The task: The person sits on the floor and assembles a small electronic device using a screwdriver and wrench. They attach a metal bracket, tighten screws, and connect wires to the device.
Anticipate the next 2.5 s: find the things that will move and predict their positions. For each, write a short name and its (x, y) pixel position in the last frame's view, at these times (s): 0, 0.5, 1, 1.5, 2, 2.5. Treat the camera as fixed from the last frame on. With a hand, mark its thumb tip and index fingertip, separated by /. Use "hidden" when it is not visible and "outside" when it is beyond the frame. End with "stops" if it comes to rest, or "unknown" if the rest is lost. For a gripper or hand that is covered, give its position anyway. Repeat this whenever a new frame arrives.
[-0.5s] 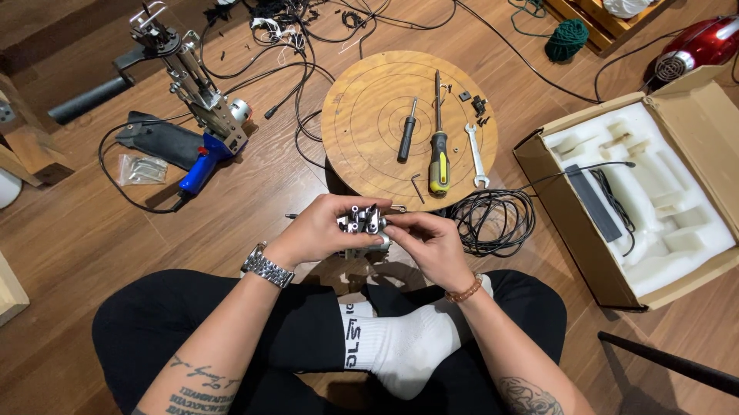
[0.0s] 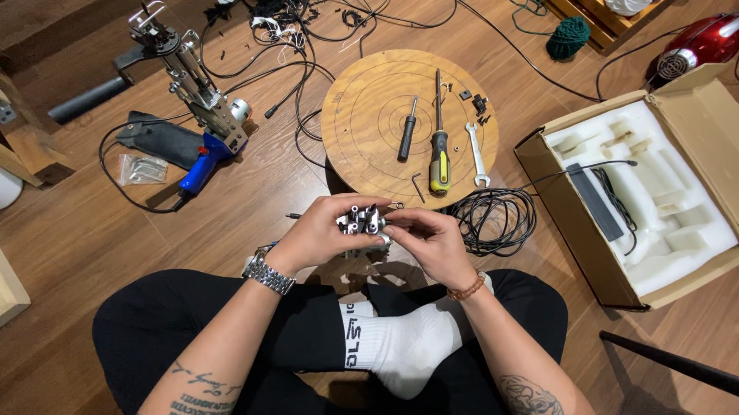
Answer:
small silver nut: (455, 150) (455, 150) (427, 181) (400, 212) (385, 221) (383, 221)
left hand: (383, 246)/(388, 203) (386, 234)/(383, 213) (380, 230)/(379, 213) stops
right hand: (385, 229)/(384, 213) (390, 231)/(389, 211) (451, 153)/(451, 144) (409, 215)/(404, 200) (392, 226)/(387, 213) (389, 227)/(384, 224)

